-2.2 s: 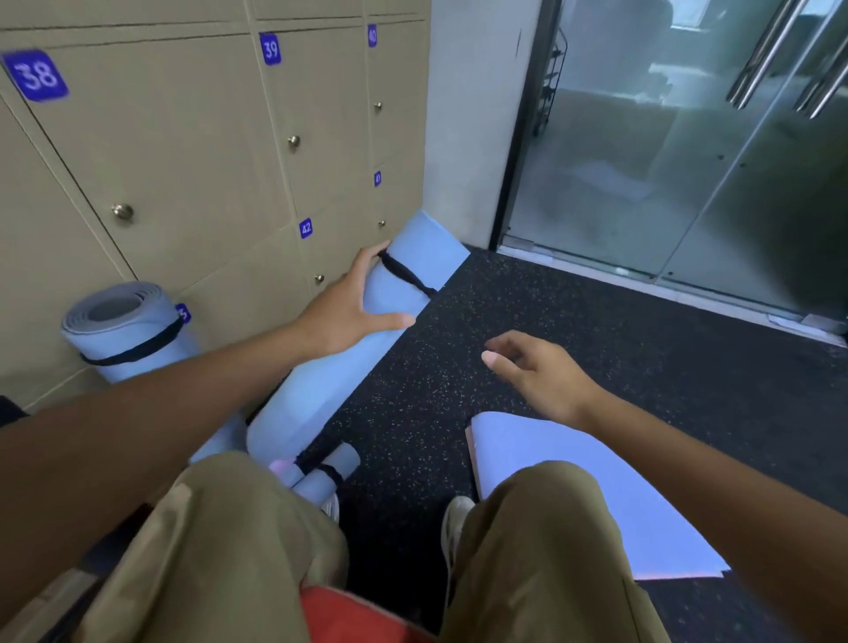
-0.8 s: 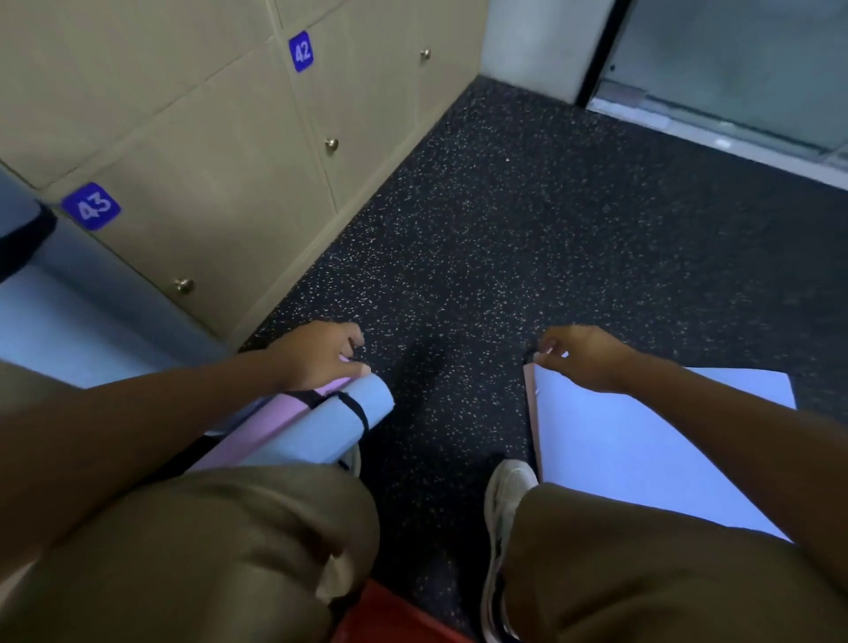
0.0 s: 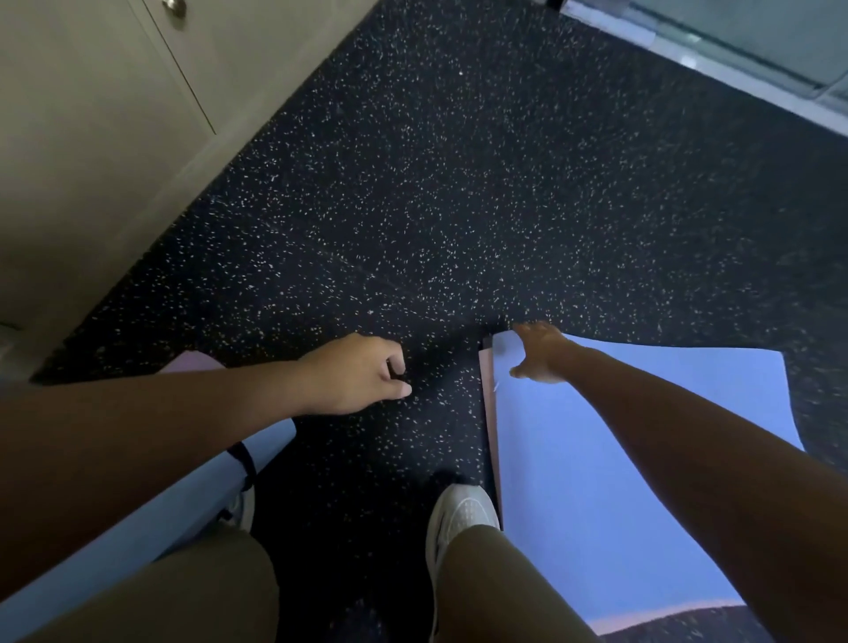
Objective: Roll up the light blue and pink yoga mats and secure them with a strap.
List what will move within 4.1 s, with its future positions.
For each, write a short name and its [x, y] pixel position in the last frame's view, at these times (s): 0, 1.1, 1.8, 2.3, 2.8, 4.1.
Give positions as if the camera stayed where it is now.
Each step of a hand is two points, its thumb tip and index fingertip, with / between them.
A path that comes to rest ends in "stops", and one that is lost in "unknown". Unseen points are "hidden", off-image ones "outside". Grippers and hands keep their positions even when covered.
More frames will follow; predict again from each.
light blue yoga mat with pale pink underside: [623, 477] outside hidden hidden hidden outside

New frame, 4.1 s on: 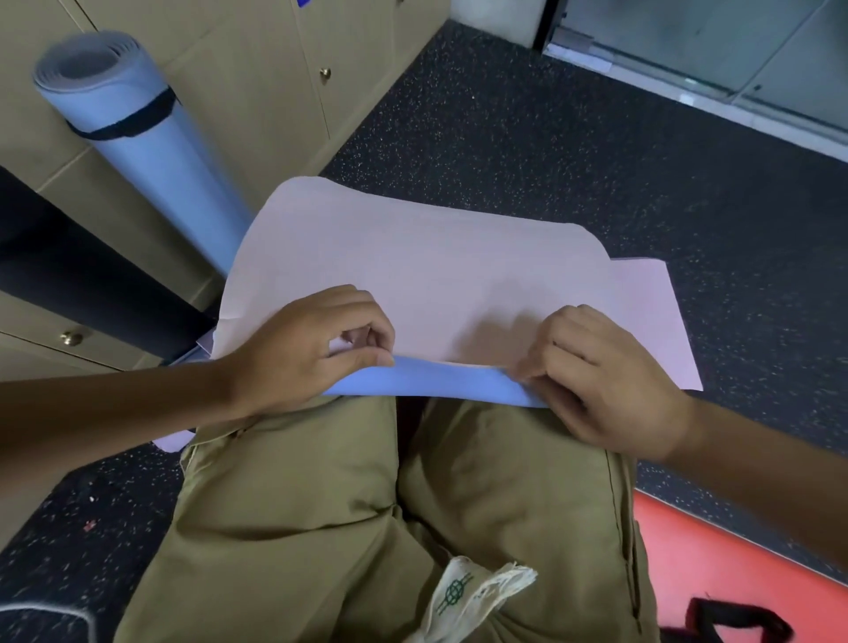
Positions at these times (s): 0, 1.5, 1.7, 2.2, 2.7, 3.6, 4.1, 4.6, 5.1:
light blue yoga mat with pale pink underside: [424, 298] [424, 314] [419, 315] [419, 292] [427, 269] [425, 275] [423, 268] [413, 264] [424, 248]
left hand: [392, 352]/[380, 358] [390, 393]/[373, 366] [386, 377]/[377, 364] [388, 330]/[378, 333] [391, 295]/[382, 289] [398, 320]/[378, 292] [399, 298]/[384, 273] [400, 289]/[377, 262] [408, 239]/[373, 251]
right hand: [526, 359]/[522, 364] [506, 375]/[527, 358] [495, 402]/[511, 349] [495, 350]/[524, 334] [505, 313]/[517, 313] [501, 272]/[507, 279] [479, 295]/[498, 278] [469, 268]/[485, 265] [485, 247]/[498, 244]

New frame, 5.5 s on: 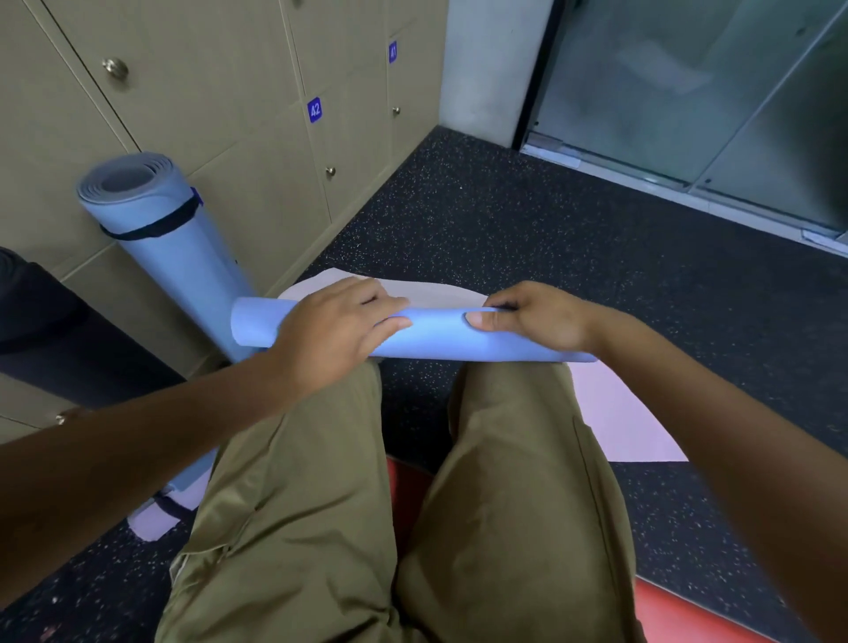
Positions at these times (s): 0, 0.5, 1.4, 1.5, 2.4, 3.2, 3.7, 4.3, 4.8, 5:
light blue yoga mat with pale pink underside: [421, 331] [419, 324] [424, 312] [420, 310] [428, 318] [424, 326] [428, 295] [455, 243] [451, 395] [451, 428]
left hand: [404, 316]/[398, 302] [419, 349]/[407, 318] [421, 324]/[377, 299] [421, 316]/[378, 301] [417, 327]/[382, 302] [415, 332]/[381, 313] [428, 285]/[381, 274] [446, 258]/[387, 210] [446, 457]/[383, 378] [444, 494]/[378, 430]
right hand: [467, 316]/[477, 332] [465, 316]/[481, 308] [456, 283]/[470, 301] [461, 277]/[486, 306] [456, 272]/[476, 298] [444, 290]/[462, 316] [464, 309]/[474, 281] [513, 273]/[538, 214] [520, 461]/[553, 380] [512, 494]/[543, 414]

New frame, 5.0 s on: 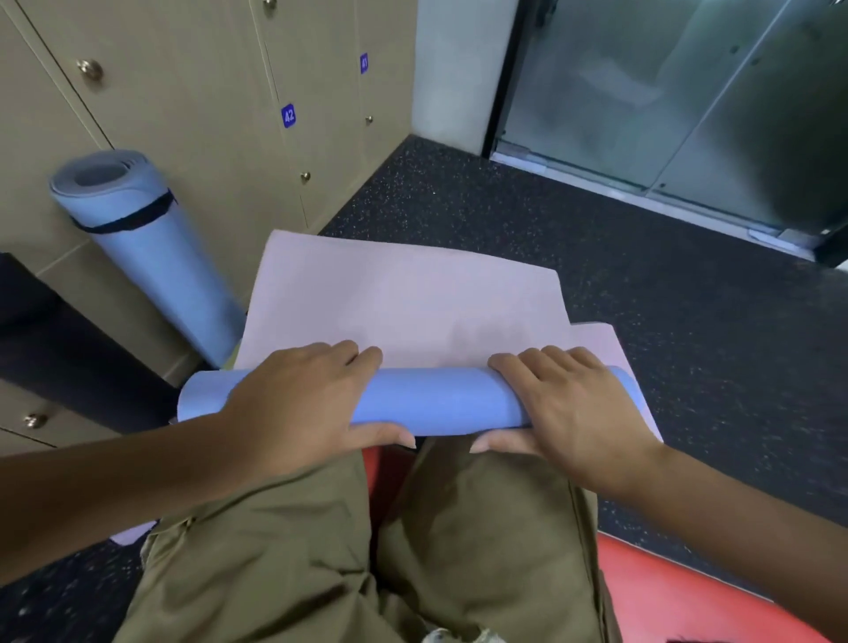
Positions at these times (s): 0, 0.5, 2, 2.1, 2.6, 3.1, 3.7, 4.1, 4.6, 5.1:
light blue yoga mat with pale pink underside: [417, 384] [422, 371] [413, 328] [411, 325] [420, 310] [411, 295] [408, 277] [411, 250] [415, 372] [401, 406]
left hand: [411, 437]/[351, 391] [410, 378]/[348, 372] [409, 381]/[371, 306] [400, 380]/[369, 310] [409, 348]/[385, 310] [401, 341]/[382, 262] [392, 307]/[377, 255] [388, 281]/[376, 221] [387, 436]/[373, 346] [396, 445]/[378, 399]
right hand: [472, 437]/[502, 374] [472, 376]/[503, 355] [461, 283]/[481, 317] [460, 280]/[488, 312] [469, 298]/[492, 291] [455, 261]/[483, 288] [457, 315]/[464, 252] [464, 288]/[478, 217] [484, 435]/[493, 343] [476, 447]/[485, 377]

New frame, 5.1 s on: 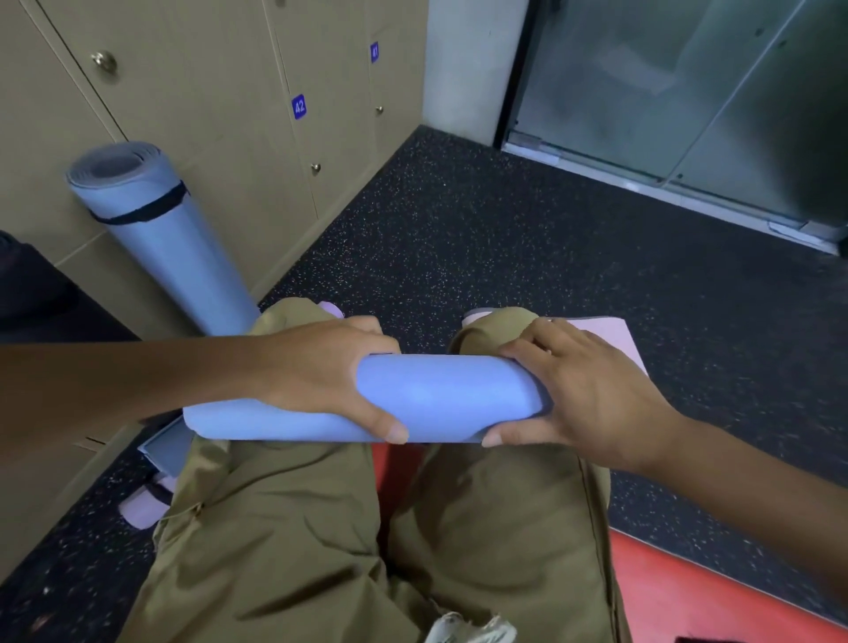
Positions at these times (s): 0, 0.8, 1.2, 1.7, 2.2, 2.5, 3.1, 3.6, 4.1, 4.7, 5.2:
light blue yoga mat with pale pink underside: [411, 398] [416, 361] [436, 344] [450, 317] [490, 233] [513, 215] [429, 325] [434, 335] [494, 328] [526, 358] [519, 359]
left hand: [405, 436]/[388, 390] [421, 412]/[377, 336] [429, 367]/[392, 333] [467, 367]/[446, 300] [524, 277]/[499, 216] [547, 264]/[515, 217] [465, 377]/[441, 282] [462, 391]/[446, 293] [549, 342]/[504, 281] [620, 416]/[604, 348] [625, 427]/[607, 351]
right hand: [485, 439]/[495, 370] [480, 330]/[491, 326] [489, 367]/[509, 311] [488, 321]/[504, 301] [630, 148]/[652, 126] [675, 36]/[675, 6] [418, 227]/[410, 135] [425, 258]/[418, 166] [533, 246]/[538, 169] [772, 427]/[770, 376] outside/[732, 610]

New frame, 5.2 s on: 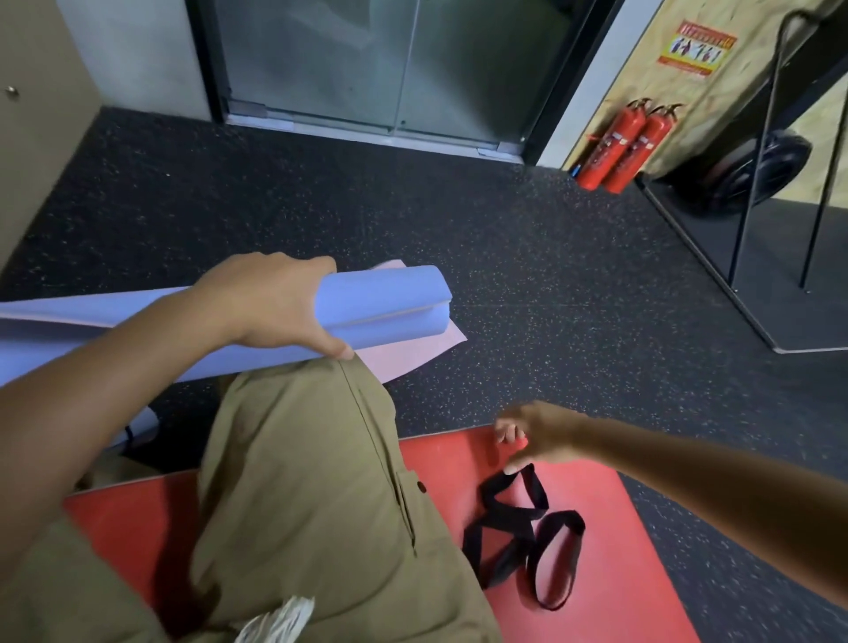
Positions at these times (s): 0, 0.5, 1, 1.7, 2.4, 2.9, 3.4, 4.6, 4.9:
light blue yoga mat with pale pink underside: [232, 334] [219, 339] [215, 342] [215, 336] [224, 331] [224, 318] [181, 333] [65, 370] [84, 361]
black elastic loop strap: [514, 492] [520, 491] [471, 442] [441, 347] [435, 279] [352, 202] [128, 200] outside outside
left hand: [354, 352]/[324, 292] [342, 347]/[308, 291] [339, 346]/[306, 284] [332, 341]/[293, 286] [332, 343]/[291, 285] [329, 332]/[276, 274] [277, 358]/[203, 276] [22, 271]/[9, 305] [33, 286]/[34, 309]
right hand: [506, 472]/[501, 445] [515, 482]/[511, 461] [478, 431]/[461, 443] [448, 345]/[426, 319] [410, 303]/[418, 250] [348, 277]/[345, 176] [219, 298]/[172, 169] [99, 291]/outside [91, 285]/outside

